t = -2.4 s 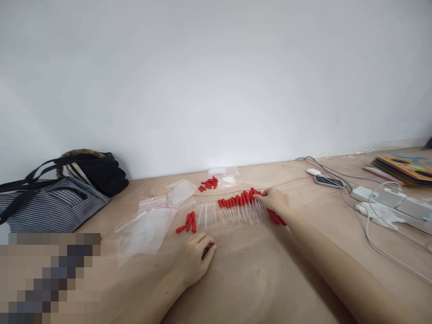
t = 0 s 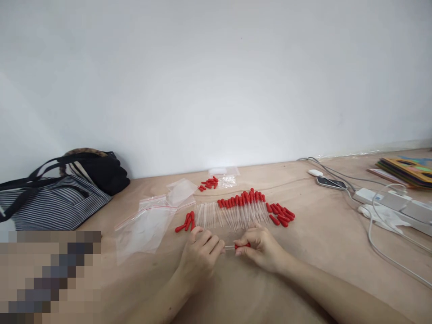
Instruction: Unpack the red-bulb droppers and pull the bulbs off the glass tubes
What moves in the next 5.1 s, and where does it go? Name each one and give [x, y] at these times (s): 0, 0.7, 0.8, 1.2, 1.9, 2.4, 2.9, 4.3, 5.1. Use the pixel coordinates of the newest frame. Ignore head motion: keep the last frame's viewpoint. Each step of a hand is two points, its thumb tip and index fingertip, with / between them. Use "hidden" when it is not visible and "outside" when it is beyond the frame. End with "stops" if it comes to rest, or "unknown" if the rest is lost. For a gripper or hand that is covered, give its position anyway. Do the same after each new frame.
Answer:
red rubber bulb: [242, 246] [249, 243] [275, 207] [293, 203] [290, 206] [288, 210] [288, 210] [288, 210] hidden
clear glass dropper tube: [228, 247] [234, 246] [200, 224] [206, 211] [210, 212] hidden hidden hidden hidden
red rubber bulb: hidden hidden hidden hidden hidden hidden [255, 201] [245, 247] [284, 205]
clear glass dropper tube: hidden hidden hidden hidden hidden hidden [255, 214] [230, 248] [189, 217]
left hand: [223, 245]/[221, 250] [217, 242]/[220, 251] [202, 224]/[204, 233] [205, 209]/[206, 213] [209, 210]/[210, 210] [216, 246]/[212, 254] [215, 247]/[214, 253] [222, 246]/[224, 250] [193, 215]/[192, 222]
right hand: [234, 252]/[237, 255] [256, 241]/[253, 248] [274, 214]/[272, 209] [289, 204]/[287, 203] [288, 204]/[288, 208] [290, 204]/[289, 209] [248, 204]/[252, 210] [237, 250]/[236, 250] [281, 206]/[279, 206]

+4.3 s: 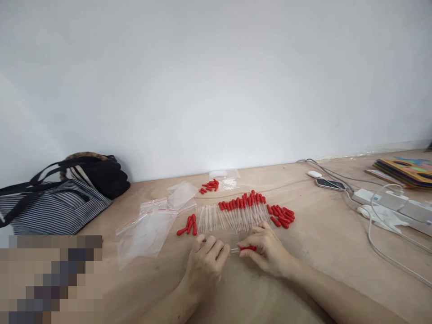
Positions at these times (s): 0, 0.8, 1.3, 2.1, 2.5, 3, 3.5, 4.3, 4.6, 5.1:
red rubber bulb: [248, 248] [285, 207] [295, 202] hidden hidden hidden [290, 200] stops
clear glass dropper tube: [233, 250] [191, 220] [198, 217] [200, 218] [198, 217] hidden hidden hidden hidden hidden
red rubber bulb: hidden hidden hidden hidden hidden hidden [233, 204] [239, 231] [245, 242] [273, 210]
clear glass dropper tube: hidden hidden hidden hidden hidden hidden [237, 219] [226, 234] [232, 242] [201, 235]
left hand: [224, 248]/[227, 253] [194, 218]/[194, 225] [201, 219]/[198, 219] [205, 217]/[204, 219] [214, 240]/[213, 247] [217, 225]/[218, 228] [240, 211]/[233, 211] [220, 235]/[221, 242] [222, 241]/[226, 246] [203, 234]/[207, 240]
right hand: [239, 252]/[239, 252] [282, 208]/[280, 207] [291, 201]/[292, 207] [276, 209]/[278, 214] [274, 211]/[278, 214] [278, 212]/[283, 219] [278, 211]/[283, 219] [262, 226]/[256, 212] [242, 247]/[239, 244] [273, 214]/[270, 213]

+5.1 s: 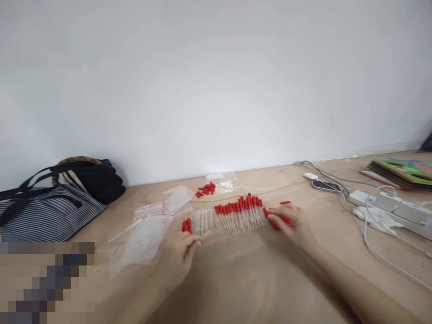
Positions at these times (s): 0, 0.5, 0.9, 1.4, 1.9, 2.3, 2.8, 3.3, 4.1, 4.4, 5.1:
red rubber bulb: [269, 213] [290, 210] [289, 214] [286, 214] hidden hidden hidden hidden hidden hidden hidden
clear glass dropper tube: [196, 239] [195, 229] [194, 223] hidden hidden hidden hidden hidden hidden hidden hidden
red rubber bulb: hidden hidden hidden hidden hidden [236, 205] [235, 207] [233, 208] [238, 257] [241, 257] [294, 198]
clear glass dropper tube: hidden hidden hidden hidden hidden [239, 222] [237, 223] [228, 229] [230, 265] [230, 269] [205, 218]
right hand: [269, 217]/[266, 216] [287, 209]/[290, 215] [288, 206]/[289, 211] [282, 206]/[283, 209] [287, 205]/[284, 209] [287, 205]/[286, 209] [286, 205]/[285, 210] [278, 205]/[275, 202] [245, 253]/[238, 254] [250, 255]/[241, 256] [289, 201]/[291, 200]

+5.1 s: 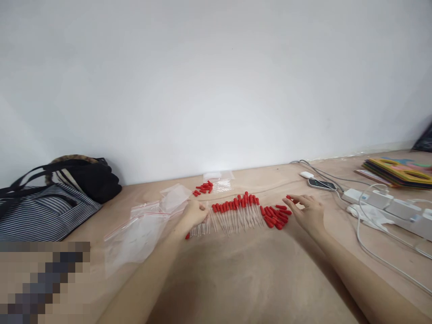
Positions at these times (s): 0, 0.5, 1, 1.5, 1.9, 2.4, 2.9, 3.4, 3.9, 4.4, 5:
red rubber bulb: [290, 197] [287, 206] [287, 209] [288, 213] [288, 213] hidden hidden hidden hidden hidden hidden
red rubber bulb: hidden hidden hidden hidden hidden [251, 199] [248, 192] [249, 236] [252, 238] [294, 206] [292, 209]
clear glass dropper tube: hidden hidden hidden hidden hidden [252, 215] [246, 210] [233, 241] [229, 249] [189, 219] [190, 220]
left hand: [208, 211]/[208, 219] [211, 211]/[208, 210] [209, 211]/[208, 213] [211, 253]/[209, 260] [211, 252]/[209, 260] [212, 255]/[210, 263] [210, 249]/[211, 256] [228, 243]/[231, 243] [216, 250]/[219, 261] [191, 217]/[191, 219] [191, 219]/[190, 223]
right hand: [285, 200]/[287, 199] [284, 202]/[285, 205] [286, 203]/[287, 213] [289, 203]/[290, 213] [284, 201]/[285, 208] [243, 205]/[251, 209] [246, 201]/[250, 209] [234, 246]/[235, 242] [250, 239]/[249, 240] [289, 200]/[289, 207] [291, 204]/[293, 211]

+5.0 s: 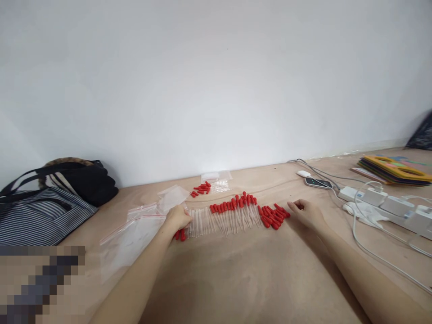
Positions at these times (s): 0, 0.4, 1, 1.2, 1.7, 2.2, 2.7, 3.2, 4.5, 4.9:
red rubber bulb: hidden hidden hidden hidden [232, 203] [232, 204] [234, 253] [238, 256] [285, 205] [285, 208]
clear glass dropper tube: hidden hidden hidden hidden hidden [234, 221] [226, 258] [229, 260] [203, 218] hidden
left hand: [189, 221]/[188, 225] [191, 219]/[188, 224] [215, 254]/[212, 263] [216, 247]/[215, 254] [238, 211]/[233, 213] [236, 210]/[233, 216] [217, 257]/[220, 264] [221, 260]/[224, 274] [206, 210]/[203, 206] unknown
right hand: [289, 203]/[291, 211] [284, 205]/[285, 210] [268, 200]/[273, 206] [274, 198]/[277, 205] [285, 198]/[287, 203] [281, 197]/[283, 202] [231, 256]/[227, 252] [245, 252]/[239, 252] [281, 203]/[283, 208] [284, 203]/[286, 209]

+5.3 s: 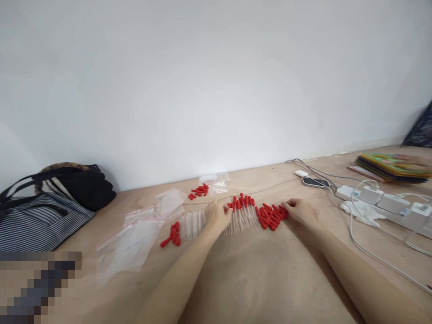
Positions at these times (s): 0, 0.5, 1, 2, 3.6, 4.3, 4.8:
red rubber bulb: hidden [236, 202] [236, 202] [240, 249] [284, 207] [290, 211] [285, 212]
clear glass dropper tube: hidden [241, 222] [239, 220] [231, 254] hidden [183, 225] [181, 228]
left hand: [230, 209]/[228, 212] [245, 213]/[237, 213] [239, 213]/[235, 213] [228, 253]/[228, 267] unknown
right hand: [283, 203]/[284, 209] [283, 203]/[283, 210] [278, 199]/[279, 201] [241, 246]/[235, 243] [282, 204]/[287, 211] [287, 200]/[290, 209] [284, 201]/[285, 208]

